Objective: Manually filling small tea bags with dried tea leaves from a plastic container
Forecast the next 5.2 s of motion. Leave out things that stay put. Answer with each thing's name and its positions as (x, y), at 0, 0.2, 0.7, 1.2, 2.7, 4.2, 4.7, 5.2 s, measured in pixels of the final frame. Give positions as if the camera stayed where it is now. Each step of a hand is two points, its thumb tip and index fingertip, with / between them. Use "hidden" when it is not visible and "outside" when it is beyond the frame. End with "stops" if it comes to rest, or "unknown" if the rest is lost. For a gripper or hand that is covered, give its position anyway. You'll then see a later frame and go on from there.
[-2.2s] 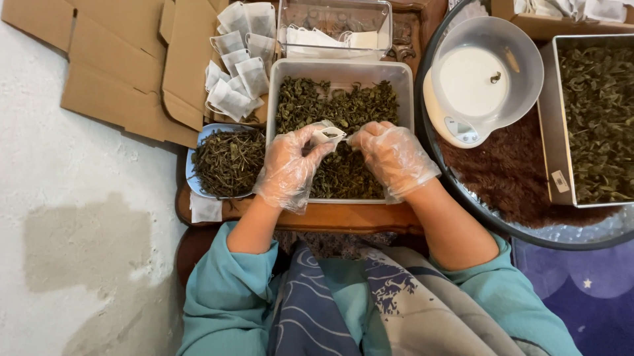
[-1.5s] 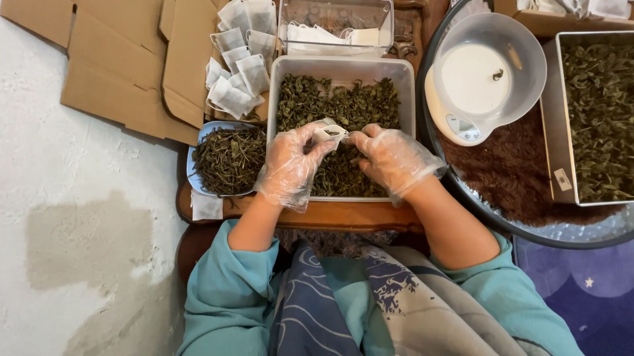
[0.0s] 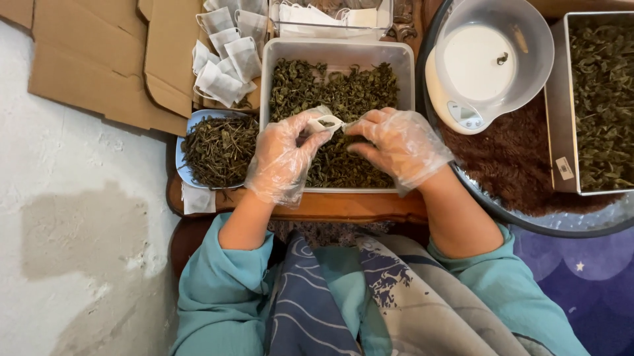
small white tea bag: (325, 125) (329, 128) (329, 134) (326, 133) (330, 138) (331, 132) (331, 142) (329, 141)
left hand: (333, 128)/(329, 115) (337, 134)/(332, 119) (336, 141)/(335, 125) (337, 138)/(337, 124) (342, 140)/(340, 125) (343, 134)/(342, 122) (338, 125)/(340, 126) (331, 128)/(335, 129)
right hand: (351, 145)/(351, 134) (355, 122)/(357, 123) (345, 130)/(348, 126) (342, 131)/(346, 133) (340, 137)/(341, 131) (338, 133)/(339, 128) (338, 137)/(341, 129) (336, 137)/(344, 138)

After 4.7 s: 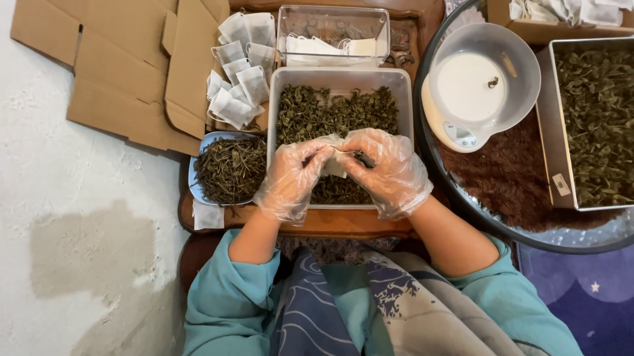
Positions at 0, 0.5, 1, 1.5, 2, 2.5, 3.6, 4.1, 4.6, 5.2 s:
left hand: (340, 146)/(343, 146) (334, 148)/(338, 149) (334, 149)/(341, 152) (335, 146)/(339, 153) (346, 146)/(345, 144) (350, 161)/(351, 148) (347, 157)/(342, 143) (347, 158)/(346, 150) (341, 154)/(338, 141) (348, 160)/(342, 141)
right hand: (340, 157)/(343, 149) (339, 157)/(346, 157) (340, 154)/(344, 153) (334, 160)/(341, 154) (335, 154)/(340, 151) (339, 156)/(346, 152) (343, 156)/(344, 157) (343, 156)/(343, 151) (340, 158)/(343, 134) (341, 168)/(345, 167)

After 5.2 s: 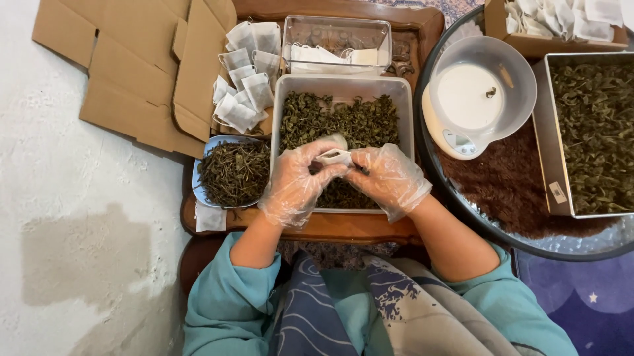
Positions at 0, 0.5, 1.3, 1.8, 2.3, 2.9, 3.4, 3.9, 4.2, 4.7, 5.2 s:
small white tea bag: (335, 158) (326, 158) (233, 122) (262, 122) (332, 163) stops
left hand: (350, 165)/(344, 147) (339, 155)/(337, 144) (241, 120)/(235, 110) (279, 120)/(264, 103) (324, 165)/(335, 139) (330, 170)/(339, 145) (335, 172)/(341, 150) (344, 172)/(344, 160) (340, 169)/(343, 162) (342, 172)/(342, 162) (355, 171)/(347, 152)
right hand: (343, 173)/(347, 172) (342, 180)/(346, 172) (338, 180)/(338, 174) (337, 174)/(336, 167) (341, 166)/(341, 158) (341, 167)/(341, 158) (343, 165)/(344, 160) (341, 163)/(342, 161) (341, 163)/(343, 160) (341, 159)/(343, 156) (341, 157)/(341, 152)

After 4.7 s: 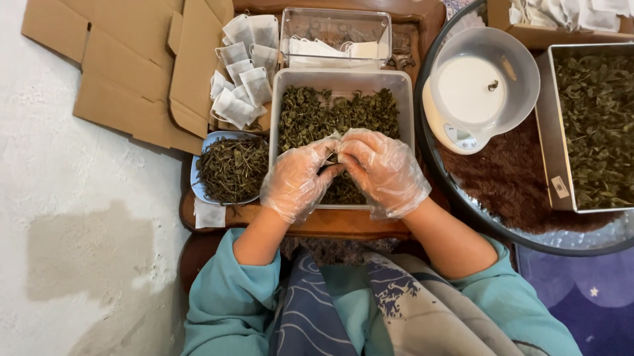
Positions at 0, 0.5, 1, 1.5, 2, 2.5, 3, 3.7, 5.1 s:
left hand: (341, 167)/(341, 157) (354, 165)/(346, 147) (335, 153)/(342, 148) (355, 166)/(348, 143) (337, 169)/(340, 147) (335, 167)/(341, 152) (342, 166)/(344, 157) (340, 166)/(346, 154) (347, 171)/(350, 147)
right hand: (340, 154)/(342, 151) (340, 152)/(340, 147) (341, 153)/(343, 150) (342, 151)/(344, 148) (363, 137)/(362, 131) (337, 161)/(339, 143) (339, 160)/(340, 153) (340, 158)/(345, 157) (344, 159)/(349, 158)

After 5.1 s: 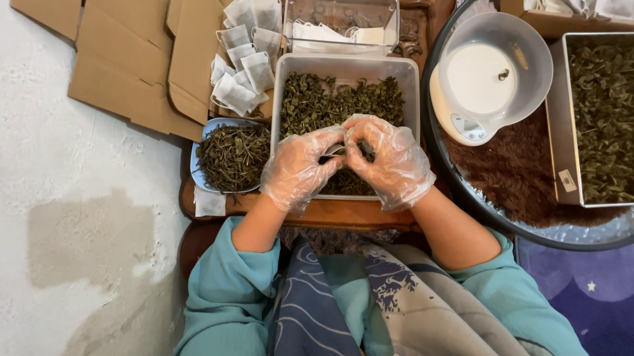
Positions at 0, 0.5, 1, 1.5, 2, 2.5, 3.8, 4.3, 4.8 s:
small white tea bag: (335, 150) (335, 148) (252, 94) stops
left hand: (350, 159)/(354, 135) (345, 151)/(348, 142) (257, 90)/(254, 93) (246, 101)/(241, 87) (308, 131)/(311, 125) (312, 135)/(317, 140) (344, 145)/(347, 136) (337, 145)/(337, 138) (342, 141)/(344, 125)
right hand: (348, 147)/(352, 146) (373, 127)/(371, 131) (358, 131)/(355, 116) (356, 134)/(354, 121) (353, 149)/(353, 129) (347, 160)/(348, 140) (347, 143)/(344, 132) (348, 146)/(346, 134) (345, 144)/(341, 141)

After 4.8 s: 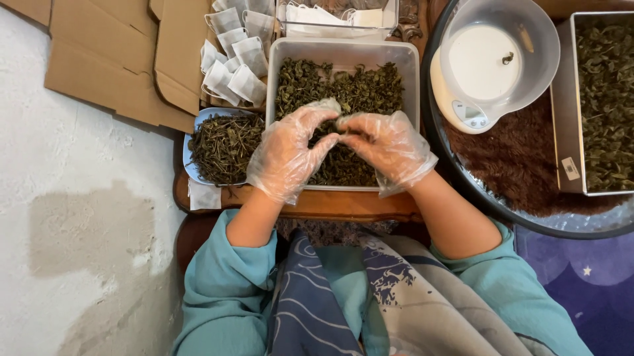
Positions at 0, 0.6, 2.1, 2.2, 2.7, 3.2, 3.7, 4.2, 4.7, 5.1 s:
left hand: (339, 131)/(342, 113) (335, 131)/(336, 131) (349, 145)/(339, 150) (334, 135)/(330, 135) (321, 130)/(313, 120) (322, 143)/(316, 123) (324, 128)/(317, 119) (311, 93)/(307, 90) (335, 30)/(326, 32) (316, 27)/(316, 27)
right hand: (342, 134)/(338, 130) (346, 138)/(340, 129) (358, 122)/(353, 117) (352, 135)/(349, 119) (346, 159)/(341, 122) (348, 162)/(342, 130) (342, 160)/(336, 125) (340, 160)/(335, 128) (339, 155)/(332, 124) (339, 154)/(333, 124)

